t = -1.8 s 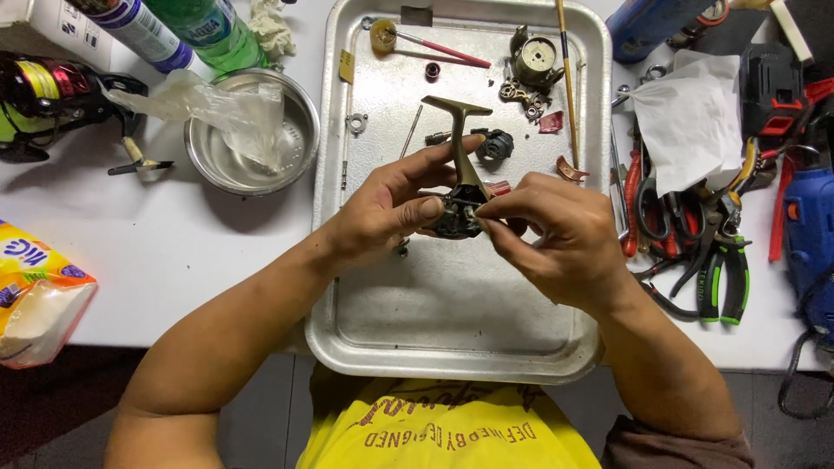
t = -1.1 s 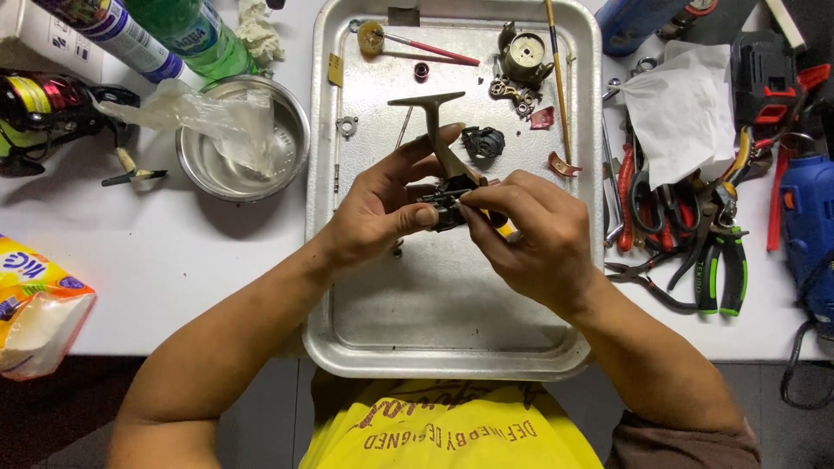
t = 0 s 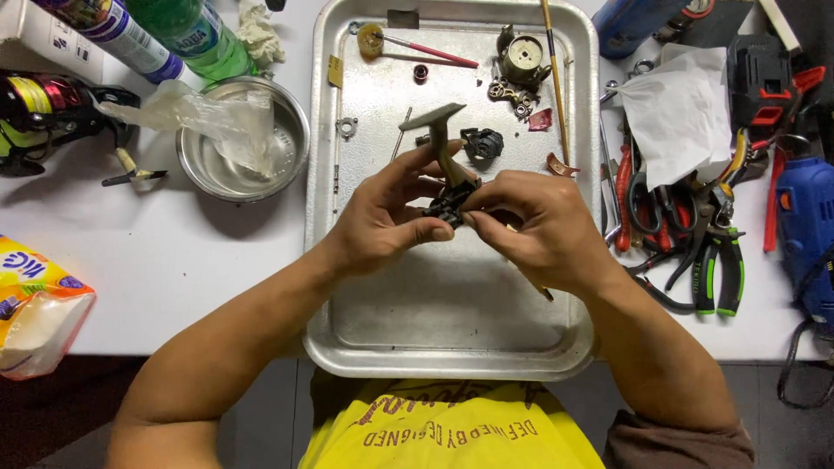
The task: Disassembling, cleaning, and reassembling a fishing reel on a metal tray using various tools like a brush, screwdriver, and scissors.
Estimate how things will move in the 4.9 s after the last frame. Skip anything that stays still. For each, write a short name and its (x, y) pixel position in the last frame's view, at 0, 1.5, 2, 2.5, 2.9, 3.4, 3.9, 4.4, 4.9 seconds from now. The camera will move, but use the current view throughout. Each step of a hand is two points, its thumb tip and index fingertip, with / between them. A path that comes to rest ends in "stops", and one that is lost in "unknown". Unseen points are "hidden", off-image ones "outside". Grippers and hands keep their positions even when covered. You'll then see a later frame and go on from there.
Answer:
fishing reel body with olive stem: (453, 186) (446, 192) (444, 188) (440, 190) (444, 192) (450, 189) (448, 197) (438, 200) (442, 179)
small twisted white tissue: (511, 224) (521, 221) (531, 224) (521, 232) (519, 233) (493, 206) (471, 185) (506, 238) (533, 205)
left hand: (459, 231)/(457, 137) (424, 209)/(458, 145) (420, 203)/(456, 137) (416, 201)/(450, 141) (421, 216)/(449, 145) (431, 218)/(453, 138) (459, 248)/(461, 163) (456, 246)/(453, 168) (431, 215)/(434, 125)
right hand: (468, 211)/(463, 210) (472, 208)/(468, 203) (477, 212)/(470, 207) (471, 218)/(461, 211) (469, 218)/(463, 213) (459, 219)/(454, 216) (470, 216)/(465, 212) (464, 204)/(462, 197) (504, 188)/(499, 174)

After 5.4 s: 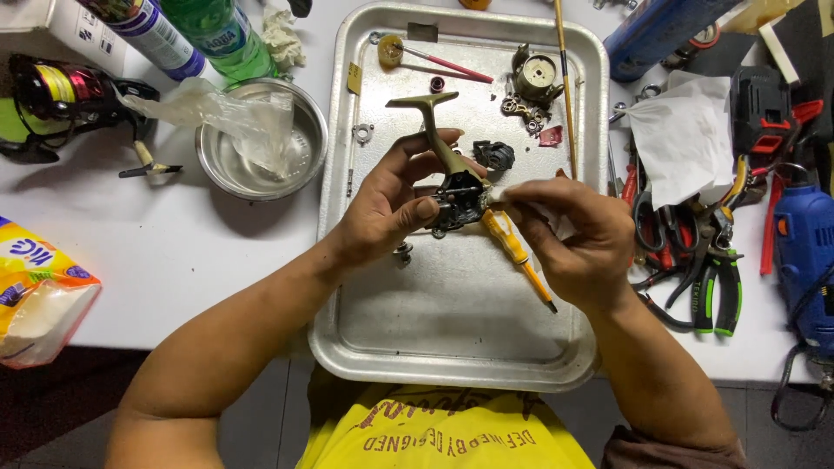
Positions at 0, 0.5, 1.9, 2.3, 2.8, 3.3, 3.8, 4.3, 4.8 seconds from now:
fishing reel body with olive stem: (457, 185) (461, 193) (457, 195) (439, 193) (439, 195) (452, 211) (452, 216) (446, 206) (452, 215)
small twisted white tissue: (500, 197) (470, 216) (489, 207) (527, 250) (522, 238) (515, 241) (515, 216) (513, 194) (524, 203)
left hand: (433, 205)/(454, 131) (443, 214)/(466, 144) (440, 206)/(470, 153) (426, 195)/(452, 153) (460, 222)/(463, 173) (462, 238)/(482, 186) (465, 242)/(493, 190) (453, 231)/(487, 176) (459, 242)/(486, 180)
right hand: (507, 206)/(507, 193) (489, 214)/(479, 215) (512, 209)/(503, 203) (515, 193)/(507, 178) (510, 186)/(518, 170) (495, 209)/(518, 181) (490, 208)/(506, 191) (502, 200)/(499, 179) (503, 196)/(498, 185)

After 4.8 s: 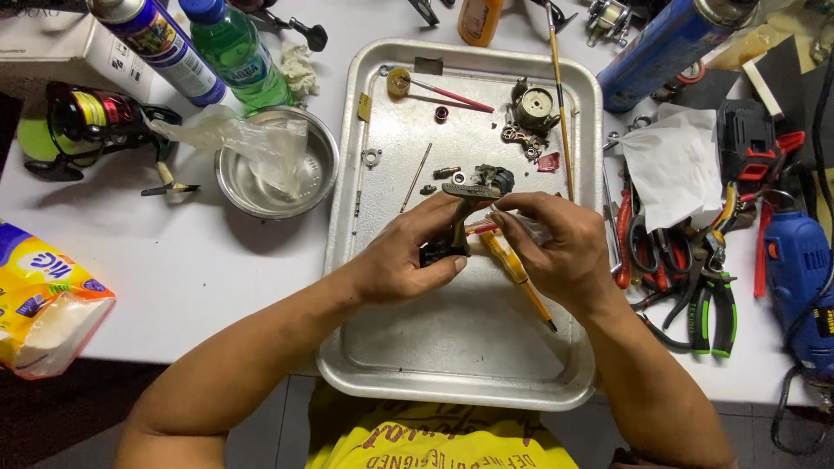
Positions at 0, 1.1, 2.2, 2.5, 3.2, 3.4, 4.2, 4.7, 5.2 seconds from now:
fishing reel body with olive stem: (456, 234) (456, 237) (451, 218) (452, 214) (463, 218) stops
small twisted white tissue: (524, 224) (525, 227) (474, 230) (474, 230) (473, 235) (474, 239) (477, 241) (474, 235) (480, 234)
left hand: (463, 260)/(488, 202) (461, 268)/(486, 213) (450, 215)/(470, 170) (451, 212)/(467, 160) (464, 234)/(472, 193) (465, 231)/(471, 198) (467, 231)/(474, 202) (460, 217)/(471, 197) (469, 234)/(470, 190)
right hand: (504, 217)/(499, 207) (508, 222)/(496, 198) (484, 237)/(479, 229) (484, 236)/(476, 234) (477, 248)/(469, 243) (481, 253)/(468, 248) (479, 260)/(473, 262) (480, 244)/(468, 247) (473, 254)/(466, 244)

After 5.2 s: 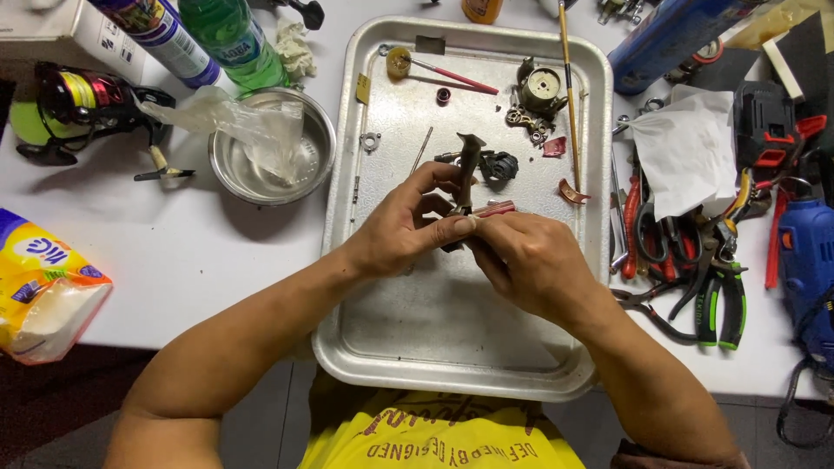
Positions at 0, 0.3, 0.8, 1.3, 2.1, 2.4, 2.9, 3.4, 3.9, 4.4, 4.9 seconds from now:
fishing reel body with olive stem: (463, 206) (455, 196) (460, 202) (448, 190) (459, 202) (461, 202) (461, 203) (466, 206) (456, 197) (461, 203) (465, 205)
left hand: (469, 222)/(472, 176) (450, 203)/(458, 162) (452, 201)/(462, 175) (441, 196)/(452, 154) (447, 195)/(466, 172) (452, 199)/(471, 176) (450, 198)/(471, 175) (460, 208)/(476, 179) (445, 187)/(465, 162) (453, 202)/(473, 178) (455, 201)/(474, 175)
right hand: (474, 243)/(467, 233) (495, 227)/(485, 215) (476, 235)/(460, 232) (498, 222)/(487, 214) (475, 229)/(464, 231) (477, 230)/(462, 232) (476, 234)/(464, 236) (473, 236)/(458, 236) (482, 228)/(463, 225) (474, 233)/(462, 235) (474, 235)/(461, 234)

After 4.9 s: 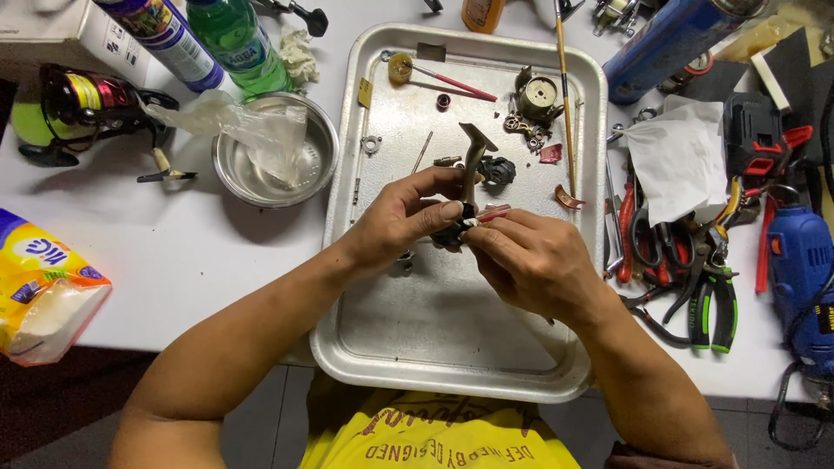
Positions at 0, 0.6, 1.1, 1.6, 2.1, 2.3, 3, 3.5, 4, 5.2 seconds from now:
fishing reel body with olive stem: (465, 208) (458, 205) (451, 192) (462, 204) stops
left hand: (456, 204)/(474, 179) (449, 195)/(471, 175) (438, 181)/(458, 157) (456, 200)/(474, 175) (454, 202)/(474, 171) (453, 203)/(475, 173) (447, 199)/(474, 171) (453, 210)/(476, 170) (451, 201)/(476, 173) (452, 208)/(469, 174)

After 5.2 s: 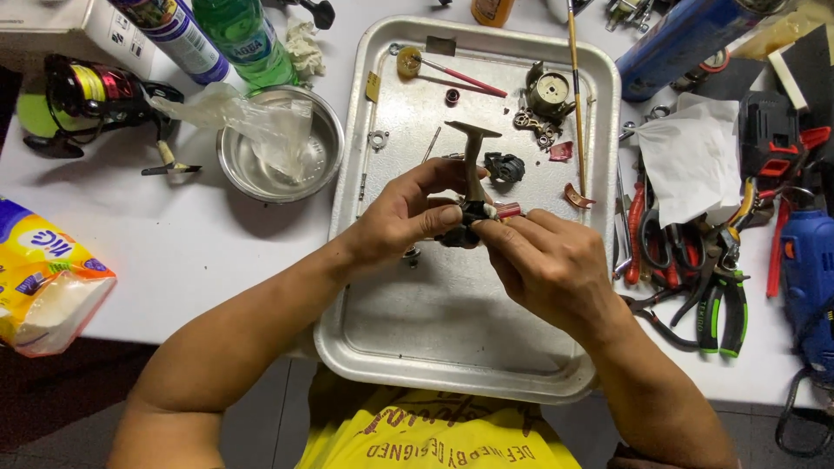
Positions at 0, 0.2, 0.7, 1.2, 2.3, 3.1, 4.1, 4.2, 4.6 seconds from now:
small twisted white tissue: (489, 211) (495, 204) (481, 237) (484, 219) (485, 216) (495, 221) (483, 228) stops
left hand: (460, 207)/(477, 172) (469, 232)/(474, 166) (471, 240)/(473, 170) (461, 205)/(484, 173) (462, 208)/(481, 176) (456, 205)/(478, 179) (467, 212)/(488, 187) (470, 217)/(489, 191) (474, 228)/(486, 187)
right hand: (494, 230)/(477, 233) (497, 228)/(483, 222) (490, 227)/(478, 216) (502, 223)/(482, 222) (500, 224)/(484, 222) (512, 228)/(500, 226) (488, 226)/(480, 217) (487, 229)/(480, 226) (483, 228)/(482, 233)

